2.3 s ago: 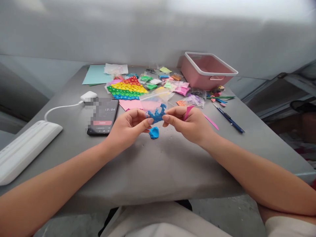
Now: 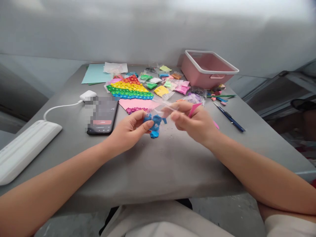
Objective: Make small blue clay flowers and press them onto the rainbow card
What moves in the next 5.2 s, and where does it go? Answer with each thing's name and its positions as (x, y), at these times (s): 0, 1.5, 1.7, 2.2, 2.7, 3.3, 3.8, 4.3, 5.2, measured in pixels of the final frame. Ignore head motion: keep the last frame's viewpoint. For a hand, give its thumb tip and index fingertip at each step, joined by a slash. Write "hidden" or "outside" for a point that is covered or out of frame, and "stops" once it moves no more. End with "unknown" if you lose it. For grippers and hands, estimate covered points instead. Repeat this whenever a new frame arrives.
clear zip bag of blue clay: (158, 115) (161, 142) (160, 136) (151, 127) (157, 114) (157, 117) (155, 122) (156, 123) (132, 93)
pink plastic sculpting tool: (194, 109) (189, 135) (200, 146) (186, 148) (198, 119) (195, 123) (190, 127) (191, 129) (164, 143)
left hand: (158, 122)/(153, 125) (160, 145)/(153, 159) (159, 145)/(151, 159) (160, 141)/(155, 152) (156, 125)/(155, 117) (158, 128)/(157, 125) (162, 137)/(150, 128) (162, 138)/(155, 121) (138, 103)/(132, 101)
right hand: (166, 115)/(163, 118) (164, 144)/(180, 152) (164, 142)/(178, 149) (162, 135)/(157, 140) (162, 124)/(160, 126) (168, 120)/(155, 121) (159, 130)/(155, 125) (158, 132)/(155, 126) (152, 143)/(155, 135)

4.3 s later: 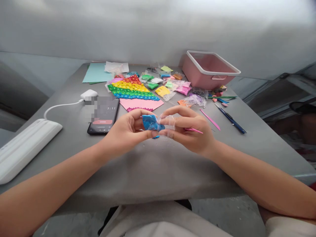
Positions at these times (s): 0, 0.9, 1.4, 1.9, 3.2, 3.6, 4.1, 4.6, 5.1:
clear zip bag of blue clay: (158, 124) (133, 94) (150, 116) (155, 131) (157, 137) (158, 130) (183, 108) stops
pink plastic sculpting tool: (193, 130) (165, 143) (192, 112) (193, 119) (189, 121) (191, 113) (189, 97) (162, 139) (187, 113)
left hand: (163, 139)/(156, 122) (140, 103)/(134, 101) (158, 121)/(149, 112) (157, 119)/(156, 116) (159, 126)/(156, 130) (156, 119)/(151, 121) (155, 138)/(161, 127) (143, 131)/(152, 119) (149, 139)/(162, 126)
right hand: (160, 132)/(157, 127) (153, 144)/(155, 135) (161, 119)/(164, 119) (166, 121)/(171, 127) (157, 126)/(163, 129) (160, 118)/(168, 122) (181, 100)/(179, 96) (162, 126)/(164, 132) (180, 110)/(174, 112)

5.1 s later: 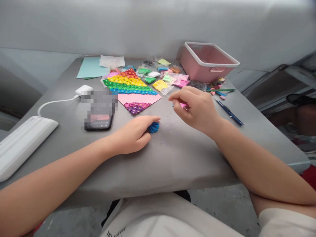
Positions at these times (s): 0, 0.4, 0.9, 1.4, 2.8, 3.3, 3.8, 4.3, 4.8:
lump of blue clay: (154, 127) (158, 128) (151, 125) (158, 128) (170, 136) (155, 116) (155, 122) (155, 115) (153, 124)
pink plastic sculpting tool: (184, 105) (178, 107) (183, 106) (179, 107) (167, 112) hidden hidden hidden (164, 111)
left hand: (147, 134)/(160, 120) (151, 143)/(159, 125) (154, 166)/(165, 133) (159, 172)/(171, 138) (162, 143)/(172, 146) (153, 110)/(154, 112) (161, 114)/(158, 129) (156, 109)/(154, 124) (158, 131)/(159, 133)
right hand: (177, 102)/(172, 106) (166, 105)/(182, 111) (170, 101)/(187, 109) (167, 103)/(182, 111) (170, 111)/(171, 112) (154, 122)/(153, 112) (159, 123)/(149, 119) (164, 106)/(164, 109) (155, 124)/(152, 124)

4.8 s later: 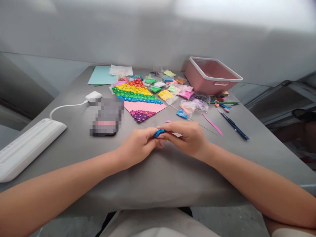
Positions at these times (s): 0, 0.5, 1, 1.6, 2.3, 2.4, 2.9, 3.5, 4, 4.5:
lump of blue clay: (159, 133) (168, 131) (166, 130) (168, 135) (165, 134) (164, 135) (170, 127) (165, 132) (163, 131) (162, 115)
left hand: (163, 141)/(164, 142) (167, 145)/(167, 149) (175, 149)/(173, 138) (173, 144)/(168, 151) (171, 143)/(169, 146) (169, 142)/(165, 148) (166, 132)/(162, 148) (175, 142)/(172, 141) (165, 129)/(162, 144) (146, 111)/(147, 126)
right hand: (161, 133)/(158, 133) (170, 119)/(169, 119) (165, 132)/(162, 117) (172, 128)/(168, 135) (163, 139)/(160, 133) (163, 138)/(166, 140) (173, 124)/(182, 135) (156, 146)/(160, 120) (163, 133)/(166, 137) (174, 115)/(183, 123)

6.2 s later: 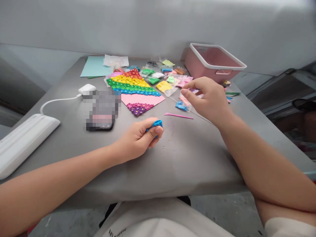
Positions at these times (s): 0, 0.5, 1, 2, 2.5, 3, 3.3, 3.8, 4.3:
clear zip bag of blue clay: (184, 103) (187, 91) (171, 106) (166, 121) (157, 116) (162, 132) (165, 140) (161, 136) (153, 127)
lump of blue clay: (156, 125) (153, 137) (147, 134) (145, 134) (144, 134) hidden hidden hidden hidden
left hand: (169, 127)/(155, 141) (165, 121)/(162, 142) (159, 114)/(159, 132) (156, 114)/(146, 119) (165, 127)/(151, 138) (164, 137)/(156, 149) (168, 145)/(158, 162) (163, 139)/(148, 158) (164, 139)/(153, 156)
right hand: (181, 90)/(181, 91) (182, 93)/(190, 92) (166, 111)/(176, 102) (179, 114)/(183, 120) (158, 132)/(163, 137) (165, 148)/(170, 151) (165, 154)/(174, 166) (165, 139)/(177, 151) (162, 134)/(159, 134)

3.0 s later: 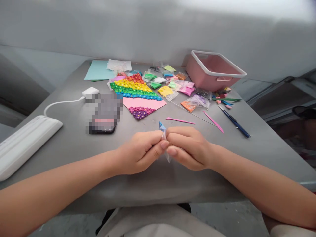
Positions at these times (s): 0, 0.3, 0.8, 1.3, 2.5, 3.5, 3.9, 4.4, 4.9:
clear zip bag of blue clay: (164, 138) (167, 146) (165, 142) (156, 132) (164, 120) (166, 132) (163, 132) (164, 143) (164, 143)
lump of blue clay: hidden hidden hidden hidden hidden (140, 130) (145, 130) (151, 129) (158, 129)
left hand: (166, 142)/(158, 155) (171, 151)/(160, 168) (165, 145)/(150, 163) (166, 145)/(154, 162) (154, 116)/(157, 108) (169, 132)/(155, 128) (168, 131)/(160, 134) (162, 139)/(156, 133) (170, 128)/(170, 122)
right hand: (167, 154)/(172, 157) (168, 160)/(177, 172) (167, 145)/(179, 157) (164, 140)/(161, 139) (170, 121)/(160, 122) (162, 134)/(164, 133) (163, 131)/(161, 131) (184, 107)/(175, 101) (164, 131)/(161, 132)

